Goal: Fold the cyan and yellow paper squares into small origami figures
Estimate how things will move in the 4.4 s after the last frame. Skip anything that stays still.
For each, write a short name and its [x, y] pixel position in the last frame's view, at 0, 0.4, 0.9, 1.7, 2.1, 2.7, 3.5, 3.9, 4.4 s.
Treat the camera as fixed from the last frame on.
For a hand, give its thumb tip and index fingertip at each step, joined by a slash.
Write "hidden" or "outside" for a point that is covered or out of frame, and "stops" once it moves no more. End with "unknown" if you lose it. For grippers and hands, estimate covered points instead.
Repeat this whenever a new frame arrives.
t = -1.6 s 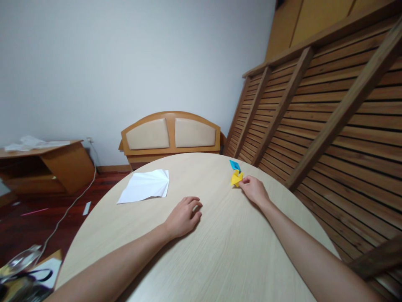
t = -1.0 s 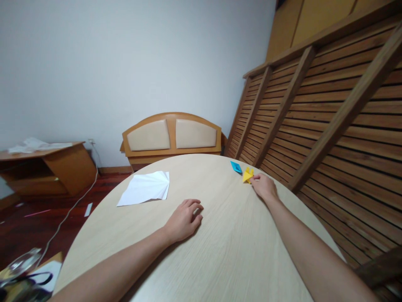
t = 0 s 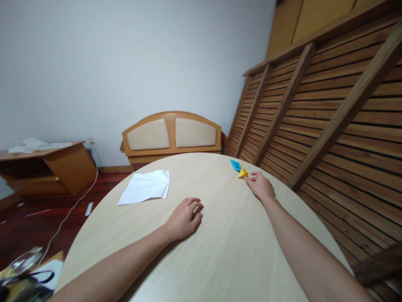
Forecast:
white paper sheet: [146, 186] [146, 186] [144, 186] [199, 216] [200, 218] [196, 202] [195, 198] [196, 196] [201, 203]
left hand: [201, 214]/[204, 209] [201, 214]/[204, 209] [175, 192]/[171, 188] [200, 216]/[199, 202] [202, 218]/[199, 201] [201, 222]/[204, 210] [196, 206]/[193, 214] [192, 208]/[199, 204] [198, 212]/[198, 207]
right hand: [245, 177]/[251, 176] [248, 178]/[251, 175] [220, 194]/[220, 189] [207, 216]/[202, 202] [211, 214]/[211, 196] [210, 237]/[205, 203] [213, 204]/[214, 206] [212, 208]/[204, 206] [222, 226]/[206, 217]

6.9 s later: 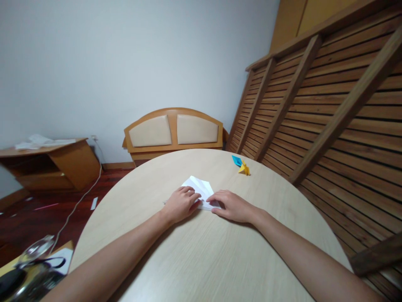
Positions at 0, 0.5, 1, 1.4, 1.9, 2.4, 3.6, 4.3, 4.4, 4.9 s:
white paper sheet: [198, 190] [199, 189] [204, 193] [204, 195] [205, 196] [200, 196] [195, 197] [195, 197] [195, 197] [197, 200]
left hand: [200, 202]/[200, 199] [201, 204]/[202, 206] [203, 210]/[202, 200] [204, 217]/[206, 197] [205, 217]/[208, 201] [205, 216]/[207, 205] [203, 207]/[203, 206] [203, 208]/[200, 206] stops
right hand: [212, 211]/[206, 205] [212, 212]/[206, 209] [216, 207]/[207, 209] [211, 206]/[202, 198] [207, 212]/[205, 193] [210, 213]/[205, 199] [215, 204]/[218, 204] [216, 201]/[216, 197] [216, 201]/[215, 196] [216, 204]/[211, 196]

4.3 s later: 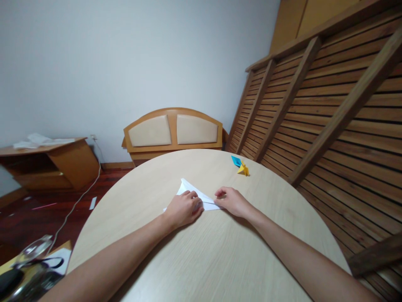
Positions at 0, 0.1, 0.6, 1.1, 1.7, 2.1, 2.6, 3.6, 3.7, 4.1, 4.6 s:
white paper sheet: [194, 197] [194, 197] [196, 200] [197, 204] [198, 207] [196, 206] [200, 206] [198, 202] [198, 201] stops
left hand: [203, 208]/[199, 207] [203, 209]/[199, 207] [204, 211]/[201, 208] [202, 209]/[202, 205] [201, 206]/[198, 208] [198, 204]/[197, 205] [201, 211]/[199, 209] [203, 207]/[202, 203] [203, 205]/[202, 203] [198, 201]/[198, 201] [200, 203]/[205, 195]
right hand: [215, 201]/[215, 197] [215, 202]/[215, 196] [215, 204]/[210, 197] [213, 208]/[208, 207] [210, 206]/[209, 209] [211, 205]/[204, 206] [216, 207]/[211, 209] [212, 202]/[208, 202] [212, 201]/[208, 202] [214, 198]/[214, 200] [215, 200]/[210, 201]

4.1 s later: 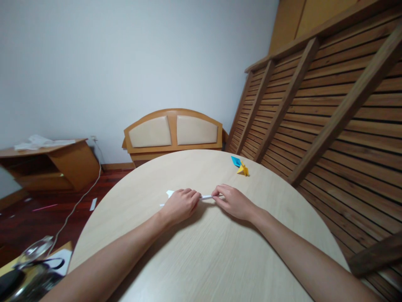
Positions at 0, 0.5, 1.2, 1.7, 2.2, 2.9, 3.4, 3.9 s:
white paper sheet: [200, 197] [200, 198] [202, 197] [201, 196] [202, 195] [225, 168] [229, 168] [230, 170]
left hand: [198, 201]/[198, 201] [200, 202]/[205, 195] [200, 199]/[197, 202] [193, 195]/[192, 197] [186, 190]/[188, 192] [193, 200]/[195, 195] [198, 204]/[197, 199] [200, 208]/[200, 196]
right hand: [214, 197]/[214, 199] [215, 199]/[209, 201] [211, 200]/[210, 201] [222, 196]/[218, 198] [228, 197]/[228, 200] [241, 181]/[237, 180] [238, 182]/[236, 179] [214, 201]/[213, 187]

